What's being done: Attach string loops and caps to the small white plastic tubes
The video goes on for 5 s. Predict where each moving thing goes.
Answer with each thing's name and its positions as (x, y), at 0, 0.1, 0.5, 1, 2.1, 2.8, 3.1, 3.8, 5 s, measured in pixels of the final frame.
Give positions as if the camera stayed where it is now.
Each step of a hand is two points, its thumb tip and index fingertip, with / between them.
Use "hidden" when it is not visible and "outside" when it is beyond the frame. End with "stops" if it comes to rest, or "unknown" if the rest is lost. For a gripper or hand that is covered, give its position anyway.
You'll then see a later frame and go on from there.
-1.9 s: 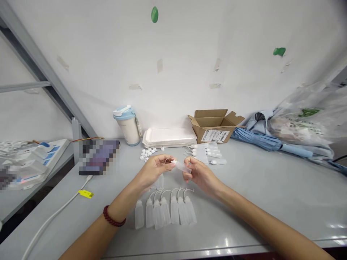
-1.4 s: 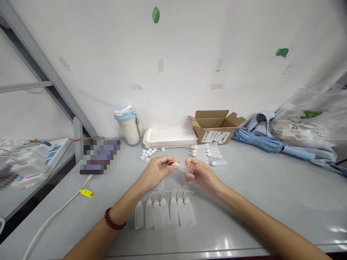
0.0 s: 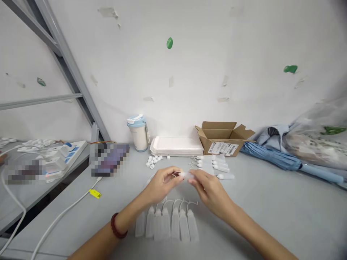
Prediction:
small white plastic tube: (188, 176) (186, 176) (184, 176) (187, 176) (214, 158) (211, 161) hidden hidden hidden
small white plastic tube: (164, 192) (164, 192) (164, 192) (164, 192) (164, 192) (164, 192) (164, 192) (174, 183) (178, 177)
small white cap: hidden hidden hidden hidden hidden hidden (158, 161) (166, 164) (175, 168)
left hand: (184, 175)/(186, 179) (183, 173)/(183, 181) (182, 174)/(178, 181) (182, 173)/(178, 185) (152, 165)/(151, 167) (154, 166)/(154, 168) (158, 165)/(156, 166) (168, 167)/(163, 163) (176, 168)/(175, 166)
right hand: (191, 179)/(187, 177) (188, 177)/(184, 174) (184, 177)/(180, 176) (186, 177)/(183, 180) (212, 159)/(207, 154) (208, 162)/(204, 159) (173, 185)/(168, 183) (175, 183)/(169, 183) (179, 179)/(183, 183)

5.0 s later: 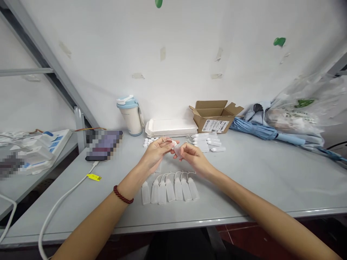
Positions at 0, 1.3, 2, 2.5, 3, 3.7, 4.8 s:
small white cap: (174, 144) (176, 147) (178, 152) (177, 154) (177, 156) hidden (177, 151)
left hand: (176, 143)/(173, 142) (177, 148)/(178, 146) (181, 150)/(179, 153) (180, 152)/(181, 155) (180, 151)/(177, 157) (183, 152)/(178, 162) (182, 153)/(180, 157)
right hand: (179, 152)/(182, 156) (182, 149)/(179, 148) (179, 153)/(179, 155) (179, 153)/(181, 158) (179, 156)/(177, 160) (183, 148)/(185, 157) (183, 150)/(184, 157)

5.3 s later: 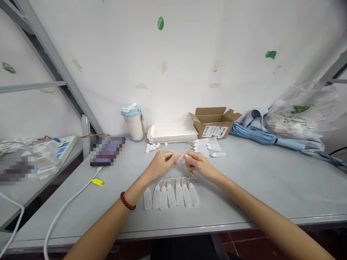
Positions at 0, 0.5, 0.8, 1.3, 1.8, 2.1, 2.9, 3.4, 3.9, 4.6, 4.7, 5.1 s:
small white plastic tube: (184, 157) (189, 149) (208, 143) (206, 145) hidden hidden hidden hidden hidden hidden hidden hidden
small white plastic tube: hidden (160, 170) (160, 170) (160, 170) (160, 170) (160, 170) (180, 157) (177, 156) (179, 156) (181, 158) (182, 158) (184, 158)
small white cap: (179, 156) (183, 148) hidden hidden hidden hidden hidden hidden hidden hidden hidden hidden
small white cap: hidden hidden hidden hidden hidden (157, 147) (170, 153) (173, 154) (175, 154) (176, 156) stops
left hand: (181, 154)/(176, 166) (167, 149)/(164, 156) (148, 150)/(149, 148) (149, 152)/(149, 152) (153, 150)/(149, 153) (158, 148)/(156, 150) (173, 153)/(170, 156) (176, 156)/(175, 153) (177, 155)/(176, 155) (180, 156)/(178, 161) (181, 157)/(180, 160) (180, 153)/(176, 163)
right hand: (184, 155)/(185, 163) (189, 148)/(189, 153) (202, 142)/(199, 141) (204, 145)/(201, 145) (191, 152)/(187, 151) (168, 175)/(160, 172) (180, 162)/(176, 161) (183, 164)/(175, 164) (185, 159)/(178, 163) (182, 158)/(184, 159) (182, 158)/(184, 158) (183, 157)/(185, 156)

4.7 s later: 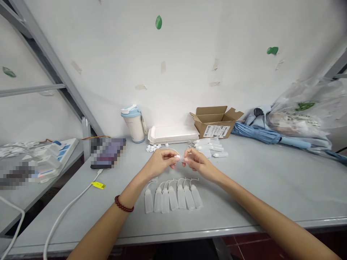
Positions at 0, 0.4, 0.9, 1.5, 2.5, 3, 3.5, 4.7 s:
small white plastic tube: (184, 160) (185, 159) (185, 158) (186, 161) (186, 161) (187, 159) (186, 159) (209, 145)
left hand: (182, 159)/(181, 161) (181, 154)/(178, 165) (181, 156)/(182, 163) (182, 157)/(179, 168) (183, 157)/(178, 168) (183, 159)/(180, 166) (182, 157)/(178, 166) (157, 153)/(156, 153)
right hand: (184, 159)/(186, 159) (185, 158)/(187, 157) (185, 158)/(184, 157) (185, 159)/(184, 159) (186, 154)/(188, 159) (186, 157)/(184, 160) (185, 157)/(185, 163) (207, 148)/(203, 144)

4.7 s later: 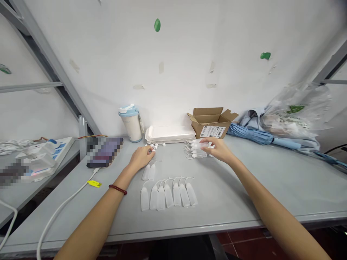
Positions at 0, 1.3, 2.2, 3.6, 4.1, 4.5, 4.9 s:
small white plastic tube: (205, 145) (204, 152) (203, 158) (203, 159) (203, 159) hidden hidden
small white plastic tube: (191, 194) (191, 194) (191, 194) (191, 194) (198, 194) (195, 169) (184, 163)
small white cap: hidden (153, 148) (157, 146) (174, 156) (175, 158) (177, 161) (176, 155)
left hand: (154, 152)/(153, 153) (155, 149)/(153, 151) (158, 147)/(156, 149) (178, 157)/(174, 158) (178, 158)/(175, 159) (180, 162)/(176, 164) (178, 157)/(177, 157)
right hand: (203, 147)/(199, 144) (200, 157)/(199, 152) (198, 160)/(197, 156) (198, 199)/(193, 200) (196, 197)/(195, 200) (194, 171)/(193, 172) (186, 174)/(189, 171)

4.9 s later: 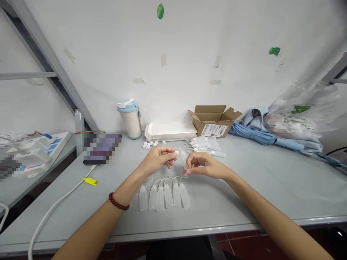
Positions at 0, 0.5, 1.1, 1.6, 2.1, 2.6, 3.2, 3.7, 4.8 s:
small white cap: (177, 153) (179, 156) (179, 155) (178, 155) (178, 157) (177, 157) (179, 160) (176, 156) (177, 156)
left hand: (179, 155)/(178, 156) (181, 155)/(179, 158) (180, 154)/(180, 157) (182, 154)/(178, 162) (181, 159)/(180, 156) (182, 159)/(180, 162) (182, 162)/(181, 163) (179, 153)/(176, 166) (179, 157)/(177, 164)
right hand: (188, 174)/(191, 171) (188, 174)/(193, 171) (187, 162)/(184, 154) (188, 158)/(184, 153) (187, 155)/(185, 153) (186, 155)/(184, 153) (186, 156)/(191, 159) (184, 159)/(183, 156) (187, 154)/(186, 161)

